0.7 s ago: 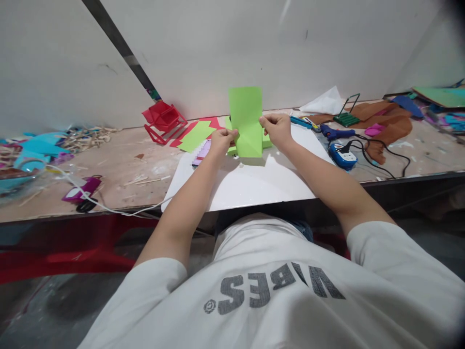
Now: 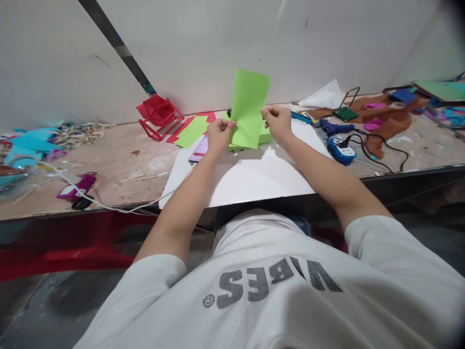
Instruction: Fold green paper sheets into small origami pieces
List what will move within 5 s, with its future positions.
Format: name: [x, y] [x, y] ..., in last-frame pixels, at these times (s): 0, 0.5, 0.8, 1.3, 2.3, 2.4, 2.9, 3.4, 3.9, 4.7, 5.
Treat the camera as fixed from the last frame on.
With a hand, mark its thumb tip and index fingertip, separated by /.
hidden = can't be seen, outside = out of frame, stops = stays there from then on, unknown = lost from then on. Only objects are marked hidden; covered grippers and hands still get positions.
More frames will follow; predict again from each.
creased green paper sheet: [248, 110] [251, 108] [252, 106] [240, 87] [227, 111] [227, 111] [235, 106] [228, 134] [233, 132] [244, 134] [247, 134]
left hand: [238, 120]/[228, 127] [235, 126]/[232, 131] [236, 121]/[231, 129] [242, 120]/[233, 130] [204, 100]/[206, 119] [197, 100]/[202, 118] [189, 101]/[197, 111] [201, 102]/[223, 112] [221, 112]/[229, 117] [241, 123]/[235, 123] [237, 126]/[234, 120]
right hand: [255, 106]/[261, 115] [255, 103]/[263, 115] [255, 98]/[266, 113] [243, 122]/[253, 126] [240, 141]/[245, 148] [240, 141]/[245, 148] [254, 134]/[261, 140] [245, 151]/[233, 130] [238, 136]/[243, 136] [247, 127]/[253, 125] [250, 125]/[250, 122]

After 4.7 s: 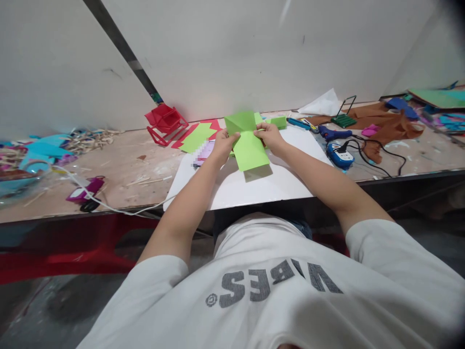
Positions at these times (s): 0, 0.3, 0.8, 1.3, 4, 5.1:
left hand: [243, 130]/[238, 130] [239, 132]/[237, 127] [246, 135]/[241, 128] [231, 126]/[232, 131] [243, 131]/[246, 135] [243, 129]/[246, 135]
right hand: [248, 133]/[255, 131] [252, 132]/[252, 128] [247, 136]/[251, 131] [256, 132]/[255, 129] [243, 123]/[248, 128] [247, 132]/[247, 130]

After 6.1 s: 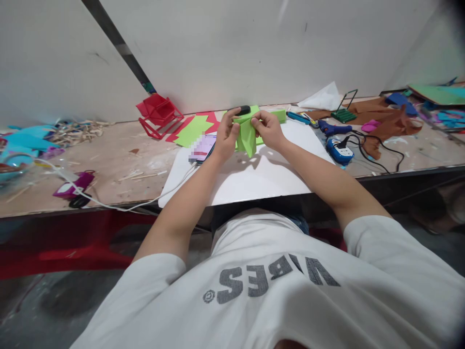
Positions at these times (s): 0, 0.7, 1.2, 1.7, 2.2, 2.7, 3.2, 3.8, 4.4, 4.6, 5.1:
left hand: [236, 129]/[239, 113] [241, 125]/[241, 122] [239, 124]/[237, 122] [240, 121]/[239, 123] [242, 123]/[236, 127] [243, 123]/[233, 128] [247, 125]/[236, 131] [245, 131]/[241, 127] [241, 123]/[238, 130] [243, 125]/[238, 130] [245, 128]/[240, 128]

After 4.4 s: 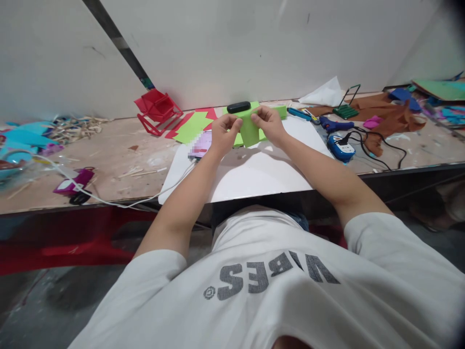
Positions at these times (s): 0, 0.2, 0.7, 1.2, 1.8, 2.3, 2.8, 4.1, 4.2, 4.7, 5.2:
creased green paper sheet: [249, 129] [249, 130] [251, 130] [252, 133] [246, 138] [245, 137] [246, 136] [253, 130] [253, 130] [250, 129] [249, 131]
left hand: [241, 118]/[237, 126] [243, 121]/[238, 127] [245, 124]/[240, 124] [253, 129]/[242, 129] [244, 121]/[233, 130] [246, 123]/[229, 130] [248, 123]/[230, 129] [248, 122]/[243, 125] [247, 122]/[243, 125] [242, 118]/[238, 125] [247, 121]/[239, 127]
right hand: [245, 111]/[252, 117] [243, 115]/[250, 119] [249, 112]/[251, 118] [246, 104]/[251, 120] [239, 112]/[250, 125] [243, 114]/[246, 125] [240, 113]/[248, 123] [254, 108]/[252, 116] [256, 109]/[251, 116] [251, 111]/[250, 118] [242, 119]/[246, 124]

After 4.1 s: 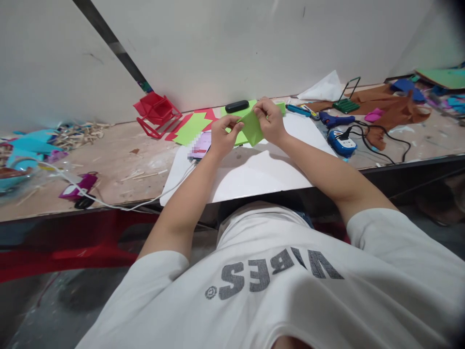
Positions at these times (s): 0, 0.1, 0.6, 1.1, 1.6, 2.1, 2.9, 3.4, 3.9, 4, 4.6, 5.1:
creased green paper sheet: [251, 128] [251, 128] [248, 128] [247, 130] [241, 124] [228, 113] [245, 112] [242, 106] [246, 108] [248, 107] [257, 97] [265, 117]
left hand: [246, 120]/[241, 124] [245, 120]/[241, 124] [240, 117]/[237, 124] [245, 119]/[237, 126] [234, 114]/[227, 123] [211, 97]/[215, 116] [250, 130]/[246, 134] [248, 123]/[243, 132] [253, 122]/[248, 130] [255, 123]/[251, 130] [260, 125]/[255, 132] [253, 126]/[246, 126]
right hand: [252, 106]/[250, 114] [253, 107]/[250, 115] [248, 110]/[249, 116] [240, 117]/[244, 123] [243, 120]/[248, 125] [242, 116]/[250, 117] [243, 102]/[259, 114] [232, 115]/[246, 135] [243, 102]/[255, 125] [248, 95]/[257, 119] [269, 73]/[269, 99] [254, 85]/[263, 107]

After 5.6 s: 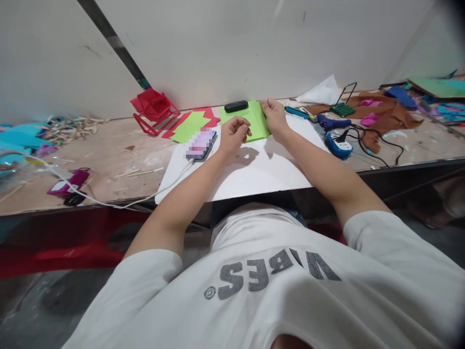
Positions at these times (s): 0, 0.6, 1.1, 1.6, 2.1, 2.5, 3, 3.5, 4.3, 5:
creased green paper sheet: [264, 119] [258, 157] [258, 175] [253, 177] [258, 127] [249, 107] [242, 107] [232, 111] [243, 105] [241, 108]
left hand: [251, 124]/[246, 126] [246, 122]/[255, 120] [256, 141]/[265, 142] [280, 131]/[274, 121] [233, 121]/[256, 114] [249, 108]/[238, 119] [243, 114]/[233, 122] [232, 102]/[226, 118] [247, 115]/[236, 124] [251, 123]/[242, 130]
right hand: [253, 90]/[261, 110] [249, 154]/[252, 142] [239, 136]/[256, 141] [244, 172]/[256, 152] [270, 106]/[268, 110] [246, 99]/[254, 111] [246, 121]/[252, 127] [243, 98]/[249, 108] [243, 116]/[253, 119] [239, 123]/[248, 129]

